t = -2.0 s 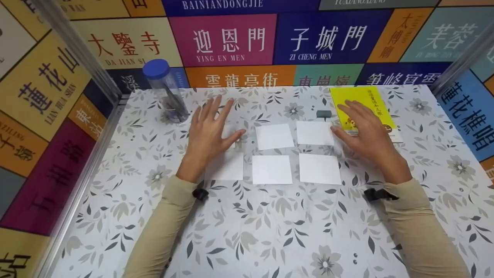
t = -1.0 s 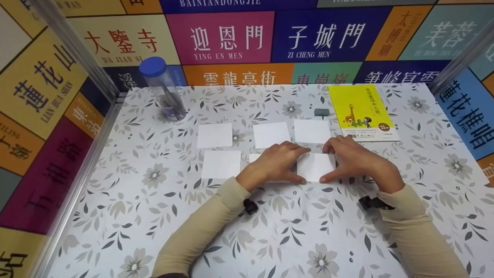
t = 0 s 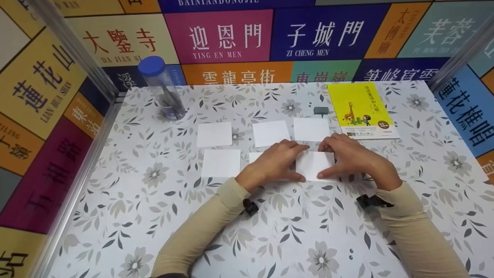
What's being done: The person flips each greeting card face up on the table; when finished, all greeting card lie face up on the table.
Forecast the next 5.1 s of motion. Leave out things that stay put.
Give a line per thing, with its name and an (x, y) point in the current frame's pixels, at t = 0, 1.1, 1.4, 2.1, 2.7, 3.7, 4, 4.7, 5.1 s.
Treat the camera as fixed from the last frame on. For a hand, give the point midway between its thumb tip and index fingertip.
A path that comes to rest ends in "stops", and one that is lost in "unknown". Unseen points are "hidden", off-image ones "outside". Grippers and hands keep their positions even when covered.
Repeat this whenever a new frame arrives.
greeting card with red 桃李满天下 calligraphy: (315, 166) (306, 148) (314, 153) (318, 164) stops
greeting card with red 老师您辛苦了 calligraphy: (267, 167) (267, 167) (267, 167) (267, 167) (267, 167) (268, 166) (268, 165) (266, 153) (274, 165)
left hand: (311, 159) (303, 130) (302, 142) (299, 151) (282, 144) (265, 156) (264, 154) (267, 135) (264, 153)
right hand: (324, 161) (320, 136) (321, 133) (324, 150) (313, 150) (278, 161) (277, 156) (279, 140) (278, 143)

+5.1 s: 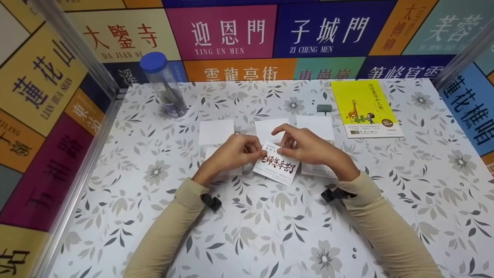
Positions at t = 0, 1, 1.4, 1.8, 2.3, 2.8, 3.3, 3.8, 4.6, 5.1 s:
left hand: (267, 151) (264, 149) (263, 147) (258, 139) (230, 145) (222, 149) (225, 156) (224, 150) (231, 136) (219, 148)
right hand: (281, 141) (287, 149) (288, 146) (282, 142) (246, 151) (236, 161) (237, 160) (234, 156) (235, 147) (239, 152)

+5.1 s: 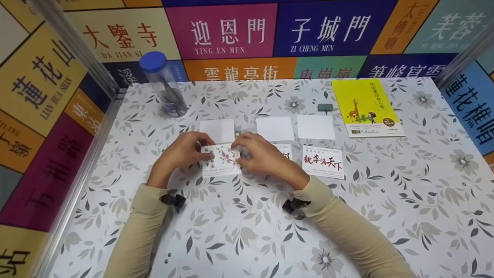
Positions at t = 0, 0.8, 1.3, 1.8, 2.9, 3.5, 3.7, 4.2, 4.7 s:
left hand: (219, 148) (217, 147) (241, 148) (278, 132) (305, 138) (304, 139) (302, 136) (303, 128) (306, 124)
right hand: (239, 152) (237, 155) (276, 136) (323, 129) (327, 130) (328, 124) (326, 126) (324, 122) (324, 118)

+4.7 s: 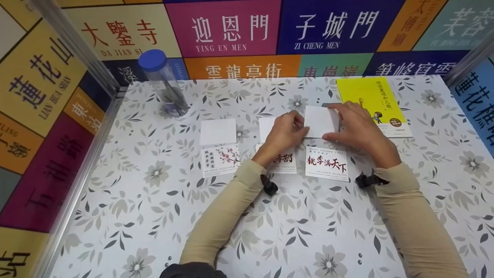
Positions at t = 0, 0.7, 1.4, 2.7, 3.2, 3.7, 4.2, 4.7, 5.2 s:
left hand: (310, 124) (323, 110) (317, 136) (296, 127) (263, 124) (264, 128) (263, 123) (264, 120) (262, 119)
right hand: (329, 117) (325, 106) (332, 117) (312, 127) (289, 131) (285, 133) (286, 127) stops

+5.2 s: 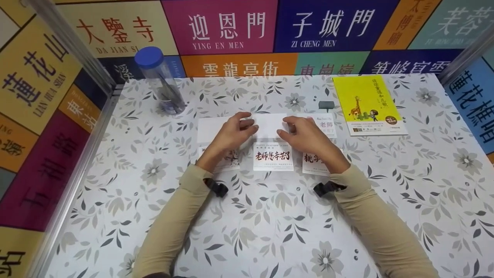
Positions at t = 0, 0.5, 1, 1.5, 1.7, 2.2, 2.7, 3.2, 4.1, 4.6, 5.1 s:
sunflower greeting card: (271, 126) (271, 125) (271, 124) (271, 123) (272, 121) (274, 111) (274, 110) (267, 123) stops
left hand: (259, 116) (257, 112) (255, 111) (252, 109) (253, 106) (277, 116) (266, 119) (259, 121) (259, 125) (260, 123) (243, 123)
right hand: (285, 123) (283, 125) (286, 120) (286, 121) (283, 121) (279, 113) (290, 106) (284, 128) (283, 130) (281, 127) (263, 128)

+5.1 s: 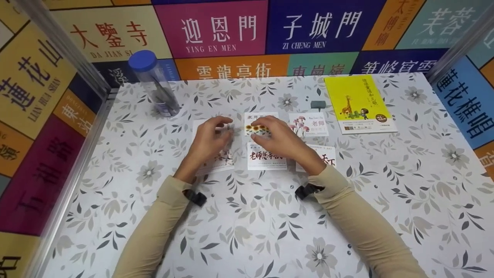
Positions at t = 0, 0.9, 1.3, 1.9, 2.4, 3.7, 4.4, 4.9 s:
greeting card with red 师恩难忘 calligraphy: (210, 130) (210, 130) (210, 130) (211, 130) (211, 130) (225, 119) (218, 118) (213, 127)
left hand: (236, 123) (203, 126) (204, 130) (206, 130) (204, 128) (225, 120) (209, 114) (203, 119)
right hand: (256, 128) (233, 139) (229, 139) (229, 139) (230, 140) (229, 116) (236, 109) (229, 144)

